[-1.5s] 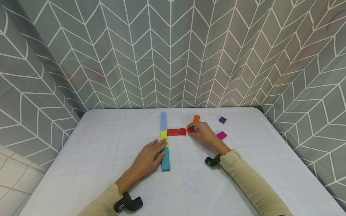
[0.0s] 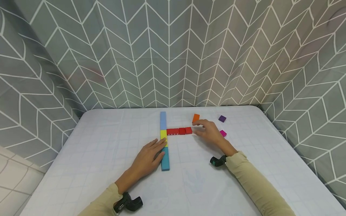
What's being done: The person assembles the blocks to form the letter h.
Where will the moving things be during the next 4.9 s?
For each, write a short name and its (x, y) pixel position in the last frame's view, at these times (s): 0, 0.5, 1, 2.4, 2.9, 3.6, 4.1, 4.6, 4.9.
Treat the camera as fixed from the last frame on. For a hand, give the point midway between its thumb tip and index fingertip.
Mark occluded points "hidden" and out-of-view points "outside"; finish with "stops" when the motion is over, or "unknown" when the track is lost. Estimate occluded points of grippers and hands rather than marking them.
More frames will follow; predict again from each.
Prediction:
small purple square block: (222, 119) (222, 119) (222, 119) (222, 119) (223, 118) (219, 119) (216, 121) (213, 123) (211, 125)
right hand: (193, 130) (202, 129) (210, 125) (220, 119) (222, 119) (218, 119) (216, 122) (212, 124) (211, 126)

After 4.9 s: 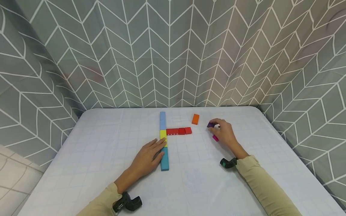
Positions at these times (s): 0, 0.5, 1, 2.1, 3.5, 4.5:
small purple square block: (211, 125) (207, 128) (203, 130) (194, 135) (189, 136) (188, 136)
right hand: (210, 126) (206, 129) (202, 132) (192, 136) (186, 137) (186, 137)

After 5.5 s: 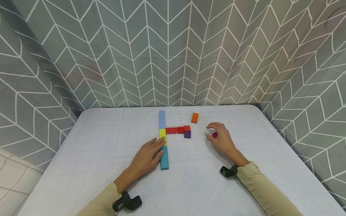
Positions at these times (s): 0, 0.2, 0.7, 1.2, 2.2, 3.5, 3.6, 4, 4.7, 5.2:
magenta rectangular block: (215, 135) (215, 135) (219, 133) (218, 134) (211, 135) (200, 139) (199, 140) (194, 141) (189, 143) (189, 143)
right hand: (206, 133) (210, 133) (218, 134) (219, 136) (211, 137) (199, 142) (198, 143) (193, 144) (187, 146) (188, 146)

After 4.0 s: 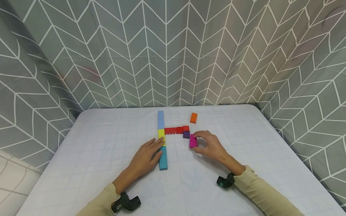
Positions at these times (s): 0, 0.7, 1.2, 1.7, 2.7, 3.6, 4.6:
right hand: (192, 144) (186, 146) (187, 146) (187, 147) (193, 130) (195, 119) (194, 120)

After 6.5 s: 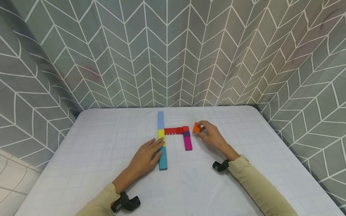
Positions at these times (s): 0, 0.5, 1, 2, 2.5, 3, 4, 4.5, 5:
orange rectangular block: (196, 128) (196, 131) (197, 132) (197, 138) (197, 141) (197, 146) (195, 151) (192, 155) (191, 156)
right hand: (196, 130) (196, 133) (196, 135) (196, 142) (196, 145) (196, 150) (194, 156) (191, 159) (191, 162)

